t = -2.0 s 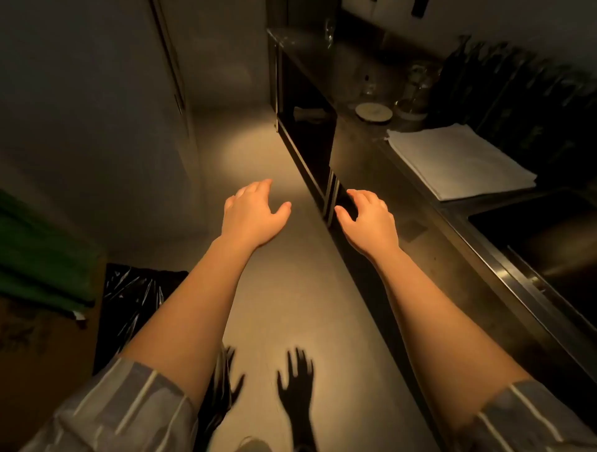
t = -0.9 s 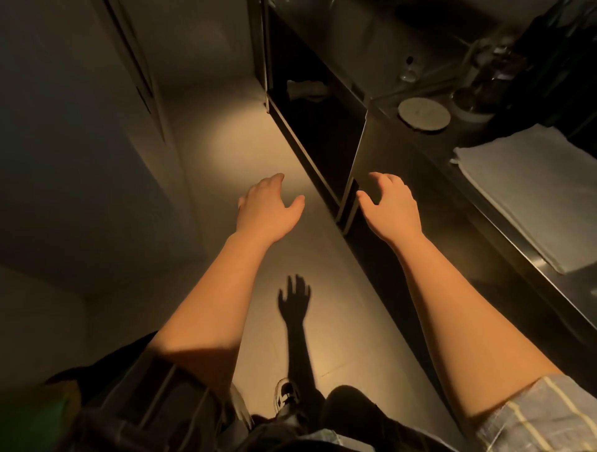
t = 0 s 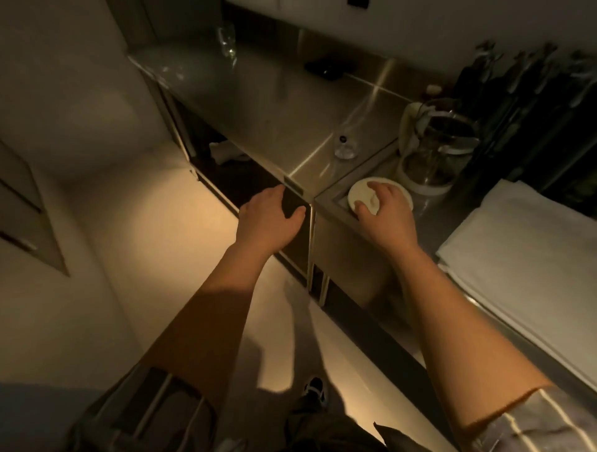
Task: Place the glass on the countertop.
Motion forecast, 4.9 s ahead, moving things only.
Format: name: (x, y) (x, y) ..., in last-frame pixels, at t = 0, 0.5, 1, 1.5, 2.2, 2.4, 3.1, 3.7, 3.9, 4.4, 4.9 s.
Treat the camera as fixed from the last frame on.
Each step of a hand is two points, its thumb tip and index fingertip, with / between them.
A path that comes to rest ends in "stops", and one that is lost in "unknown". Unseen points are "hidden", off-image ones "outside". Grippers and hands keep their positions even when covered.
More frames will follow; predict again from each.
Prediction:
clear drinking glass with sticker: (347, 142) (347, 142) (347, 142) (347, 142) (349, 139) (348, 137) (393, 151) (537, 248) (594, 276) outside outside
left hand: (305, 204)/(285, 181) (350, 152)/(341, 140) (338, 118)/(340, 100) (335, 123)/(333, 103) (339, 132)/(344, 121) (340, 136)/(344, 116) (382, 157)/(391, 123) (523, 269)/(553, 211) (572, 297)/outside outside outside
right hand: (358, 201)/(370, 182) (379, 167)/(397, 154) (366, 144)/(388, 135) (354, 136)/(379, 125) (335, 130)/(358, 124) (334, 128)/(358, 120) (373, 140)/(409, 130) (527, 248)/(593, 240) (583, 272)/outside outside outside

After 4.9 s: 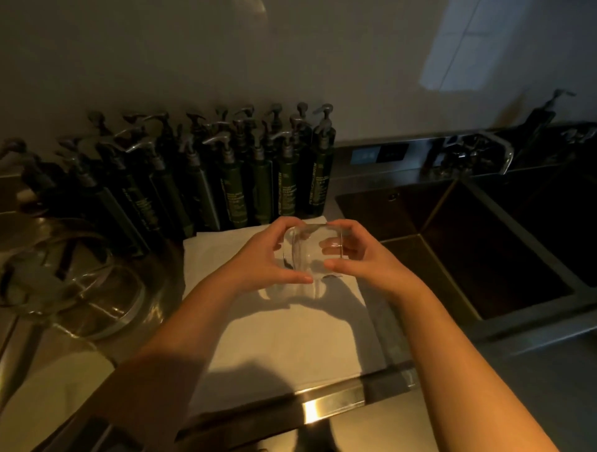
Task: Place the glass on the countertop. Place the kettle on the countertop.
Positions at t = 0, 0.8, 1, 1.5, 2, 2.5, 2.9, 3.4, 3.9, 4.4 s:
clear drinking glass with sticker: (312, 249) (313, 230) (312, 232) (317, 235) stops
left hand: (315, 278)/(310, 225) (324, 244)/(304, 195) (323, 248)/(307, 202) (334, 243)/(310, 207) (329, 243)/(312, 213) (324, 244)/(305, 216) (313, 236)/(288, 207) (218, 271)/(186, 257) (84, 337)/(51, 329) (3, 333)/outside
right hand: (321, 265)/(325, 227) (325, 239)/(320, 209) (325, 242)/(322, 215) (322, 245)/(324, 218) (322, 235)/(323, 214) (320, 235)/(324, 217) (321, 227)/(323, 208) (241, 259)/(236, 242) (129, 321)/(130, 294) (35, 338)/(89, 279)

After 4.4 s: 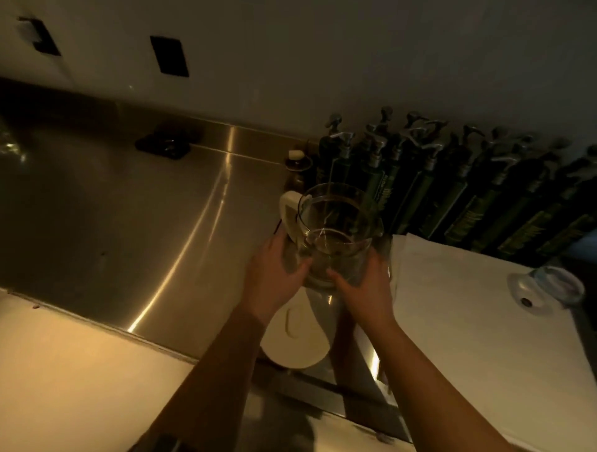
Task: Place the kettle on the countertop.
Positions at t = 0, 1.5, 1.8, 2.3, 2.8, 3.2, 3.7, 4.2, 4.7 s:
glass kettle with cream handle and base: (334, 235) (347, 234) (354, 242) (378, 249) (468, 259) (491, 271) (488, 271) (471, 260) (474, 260)
left hand: (313, 256)/(291, 223) (308, 211)/(294, 206) (312, 221)/(299, 214) (337, 237)/(328, 223) (427, 237)/(429, 245) (465, 264)/(457, 251) (474, 254)/(473, 236) (434, 258)/(434, 238) (450, 248)/(416, 213)
right hand: (324, 268)/(359, 240) (362, 223)/(380, 217) (372, 237)/(389, 225) (391, 273)/(419, 249) (507, 304)/(537, 266) outside/(563, 276) (555, 297)/(539, 253) (503, 301)/(527, 247) (495, 293)/(550, 259)

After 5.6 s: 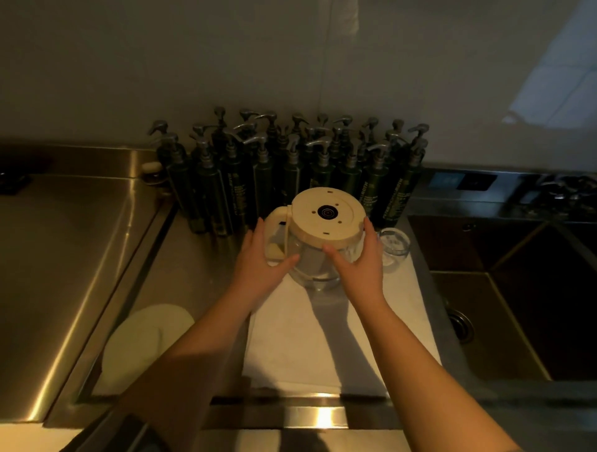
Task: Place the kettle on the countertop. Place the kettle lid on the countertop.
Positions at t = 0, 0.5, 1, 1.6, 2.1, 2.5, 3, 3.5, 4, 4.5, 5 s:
round cream kettle lid: (147, 345) (147, 345) (148, 347) (168, 327) (280, 317) (314, 327) (315, 328) stops
left hand: (303, 252)/(266, 215) (197, 315)/(148, 285) (178, 375)/(114, 335) (185, 366)/(143, 317) (285, 353)/(264, 294) (334, 367)/(297, 316) (333, 362)/(295, 313) (322, 343)/(291, 303) (337, 334)/(311, 297) (347, 348)/(321, 312) (350, 344)/(324, 307)
right hand: (324, 245)/(364, 215) (210, 301)/(216, 273) (151, 366)/(165, 313) (163, 338)/(180, 298) (273, 327)/(294, 300) (314, 337)/(323, 307) (322, 348)/(327, 314) (338, 344)/(348, 317) (371, 344)/(384, 316) (385, 354)/(394, 327) (388, 356)/(395, 328)

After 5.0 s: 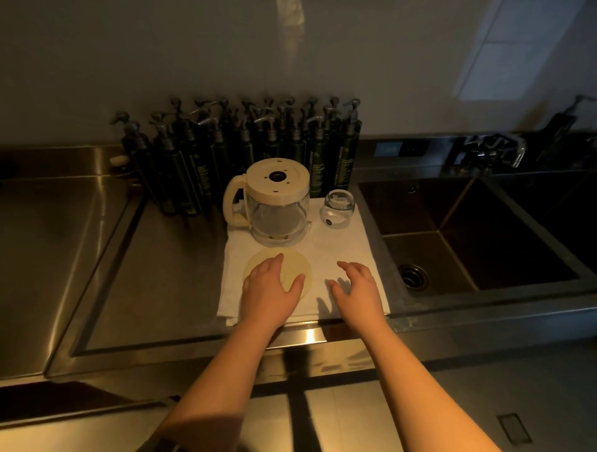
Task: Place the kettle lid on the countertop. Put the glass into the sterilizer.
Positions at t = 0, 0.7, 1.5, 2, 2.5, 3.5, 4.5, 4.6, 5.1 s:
left hand: (300, 272)/(280, 250) (292, 269)/(272, 247) (290, 265)/(270, 245) (288, 267)/(269, 247) (285, 270)/(268, 248) (308, 257)/(290, 236) (348, 216)/(320, 195) (349, 214)/(324, 199) (354, 211)/(335, 200)
right hand: (332, 277)/(337, 258) (319, 273)/(324, 253) (312, 269)/(316, 250) (308, 270)/(313, 251) (305, 273)/(311, 255) (327, 265)/(333, 248) (347, 209)/(354, 192) (340, 207)/(346, 191) (336, 212)/(342, 194)

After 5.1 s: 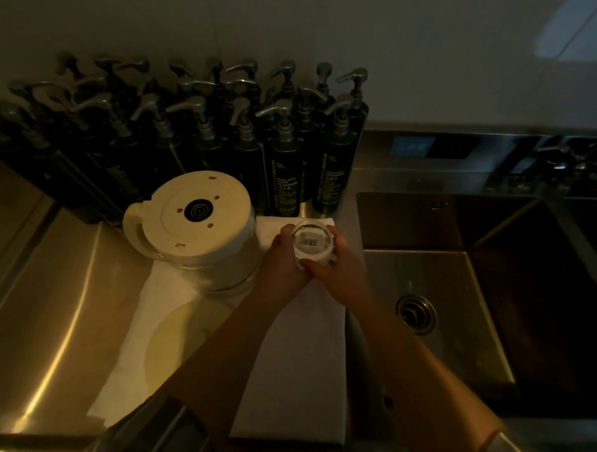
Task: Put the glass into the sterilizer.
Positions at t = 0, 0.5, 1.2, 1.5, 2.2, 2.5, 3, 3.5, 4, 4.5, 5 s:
clear drinking glass with sticker: (313, 244) (313, 267) (227, 342) outside outside outside hidden hidden hidden hidden hidden
left hand: (329, 258)/(308, 231) (328, 288)/(301, 254) (251, 404)/(189, 341) outside unknown
right hand: (299, 260)/(316, 228) (309, 296)/(324, 255) (249, 370)/(278, 316) outside unknown

